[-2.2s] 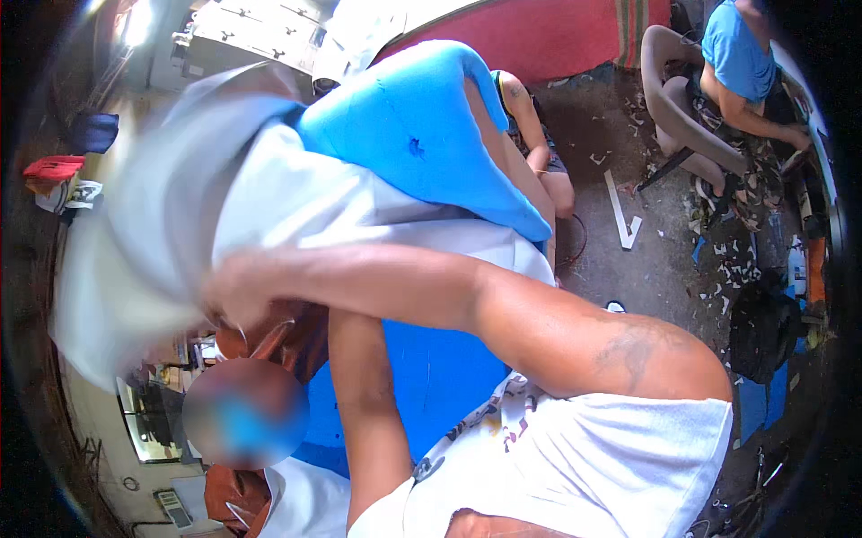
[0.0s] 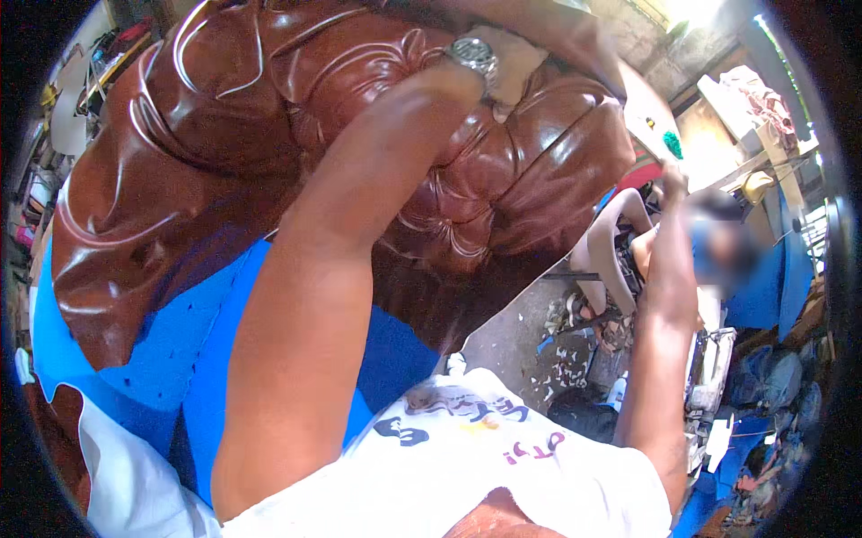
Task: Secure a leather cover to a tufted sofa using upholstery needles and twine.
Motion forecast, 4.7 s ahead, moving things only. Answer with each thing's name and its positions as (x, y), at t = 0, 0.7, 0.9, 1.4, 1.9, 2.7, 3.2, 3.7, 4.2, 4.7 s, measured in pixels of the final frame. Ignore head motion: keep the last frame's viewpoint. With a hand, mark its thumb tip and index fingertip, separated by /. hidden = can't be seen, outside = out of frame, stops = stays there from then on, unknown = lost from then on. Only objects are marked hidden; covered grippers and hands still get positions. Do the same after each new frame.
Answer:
brown leather sofa cover: (343, 148) (374, 187) (335, 188) (348, 201) (346, 200) (339, 213) (355, 199) (330, 214) (315, 198) (341, 183)
left hand: (493, 107)/(507, 68) (485, 60)/(486, 29) (427, 166)/(422, 153) (460, 164)/(449, 150) (463, 162)/(453, 141) (464, 155)/(458, 139) (480, 141)/(461, 143) (393, 175)/(389, 169) (448, 163)/(434, 159) (493, 177)/(488, 131)
right hand: (646, 144)/(648, 138) (492, 120)/(517, 51) (496, 114)/(516, 47) (489, 118)/(484, 74) (502, 132)/(483, 121) (488, 129)/(486, 116) (492, 119)/(490, 62) (492, 111)/(479, 42) (488, 107)/(477, 44) (493, 105)/(468, 48)

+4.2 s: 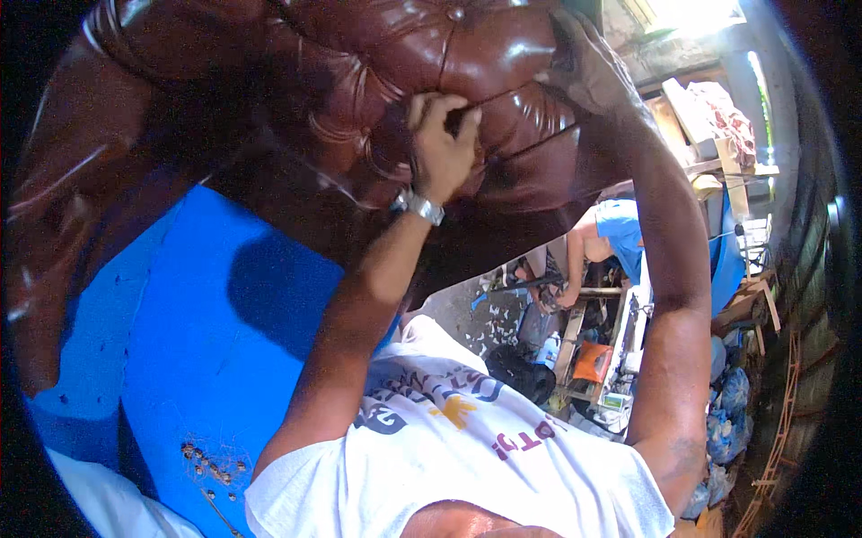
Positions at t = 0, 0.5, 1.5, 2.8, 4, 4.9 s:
brown leather sofa cover: (317, 121) (364, 107) (395, 136) (348, 127) (355, 134) (323, 125)
long upholstery needle: hidden hidden (219, 363) (563, 216) (543, 111) (536, 121)
left hand: (483, 115)/(468, 107) (530, 143)/(538, 96) (235, 368)/(226, 361) (540, 230)/(546, 217) (525, 129)/(534, 87) (528, 137)/(530, 97)
right hand: (544, 72)/(556, 11) (556, 73)/(549, 12) (540, 53)/(536, 6) (589, 208)/(585, 194) (574, 133)/(566, 110) (552, 153)/(558, 136)

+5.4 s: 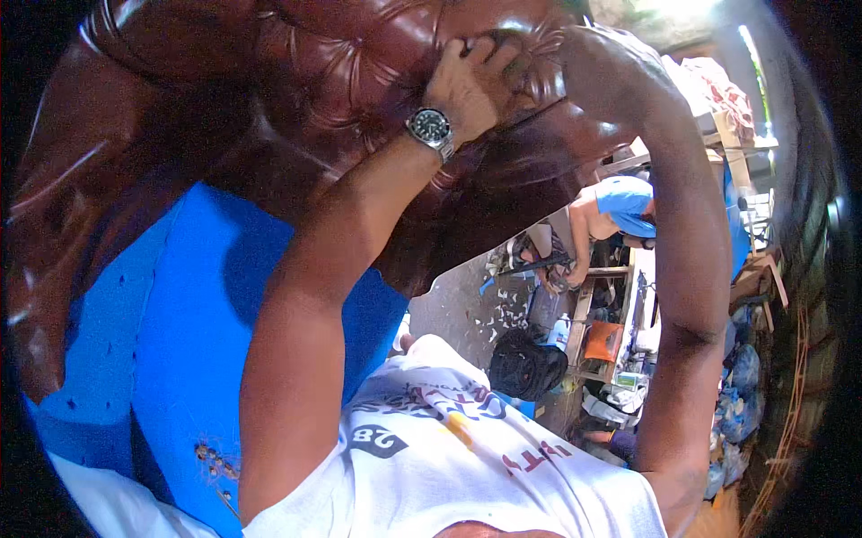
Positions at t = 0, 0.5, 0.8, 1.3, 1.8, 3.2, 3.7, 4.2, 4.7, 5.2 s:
brown leather sofa cover: (310, 114) (258, 160) (338, 113) (350, 43) stops
upholstery button with twine: hidden hidden hidden (262, 464) (216, 447) (322, 349) (496, 369) (543, 157) (545, 90) (510, 79)
left hand: (516, 99)/(506, 71) (502, 70)/(484, 59) (509, 115)/(505, 85) (286, 476)/(280, 473) (241, 463)/(227, 457) (214, 430)/(220, 428) (498, 323)/(490, 313) (521, 145)/(506, 136) (493, 77)/(487, 66) (475, 72)/(463, 37)
right hand: (536, 90)/(521, 70) (521, 75)/(501, 49) (528, 49)/(534, 43) (471, 230)/(450, 212) (378, 374)/(371, 367) (411, 311)/(403, 295) (510, 333)/(462, 285) (562, 188)/(553, 180) (571, 108)/(579, 101) (549, 112)/(563, 107)

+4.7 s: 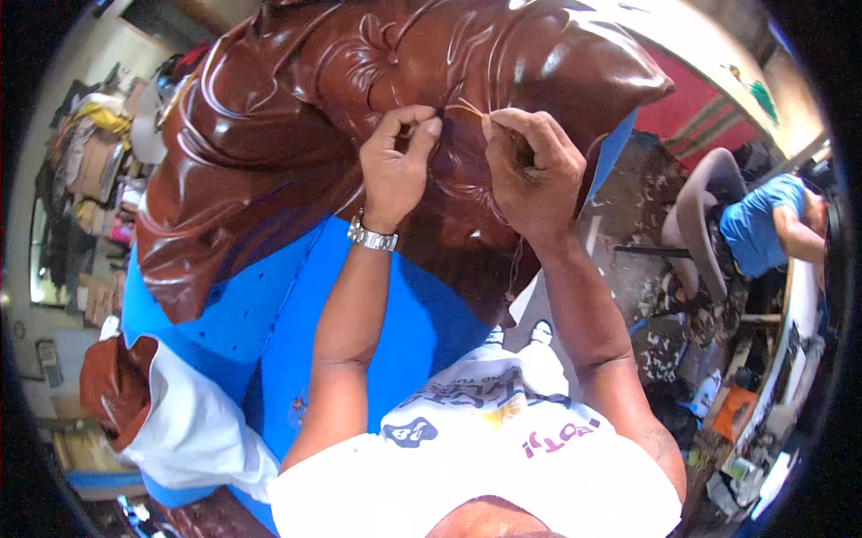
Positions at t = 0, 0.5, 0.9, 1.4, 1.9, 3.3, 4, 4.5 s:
upholstery button with twine: (480, 116) (442, 121) (454, 115) (450, 114) (454, 116) (444, 114) (435, 107) (430, 102)
left hand: (435, 124)/(430, 114) (435, 120)/(411, 95) (436, 134)/(422, 101) (439, 135)/(426, 105) (433, 96)/(424, 86) (425, 101)/(424, 93) (427, 104)/(426, 91) (382, 93)/(418, 84)
right hand: (490, 128)/(494, 115) (471, 141)/(478, 131) (462, 141)/(469, 129) (460, 139)/(468, 129) (464, 144)/(471, 134) (460, 125)/(462, 123) (450, 116)/(453, 115) (445, 108)/(447, 109)

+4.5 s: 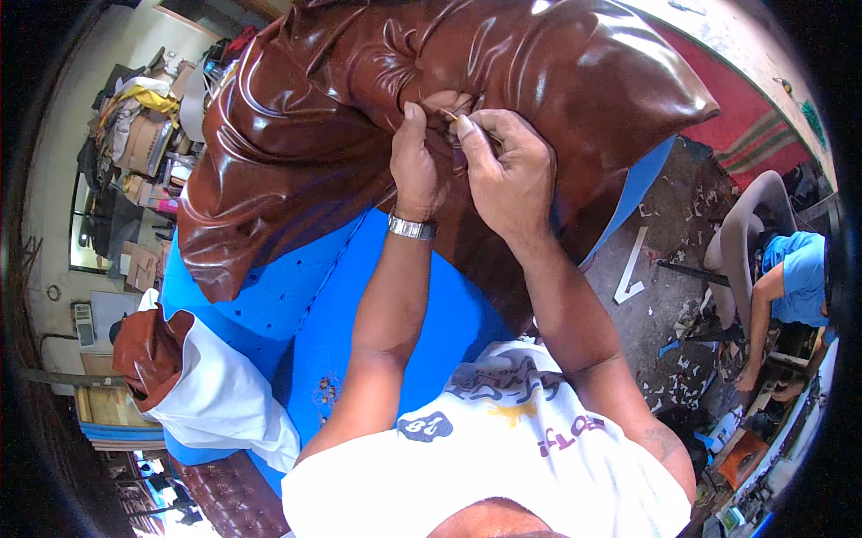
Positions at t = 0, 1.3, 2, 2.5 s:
left hand: (408, 103)/(447, 93) (411, 100)/(460, 100) (397, 99)/(470, 100) (398, 100)/(472, 101)

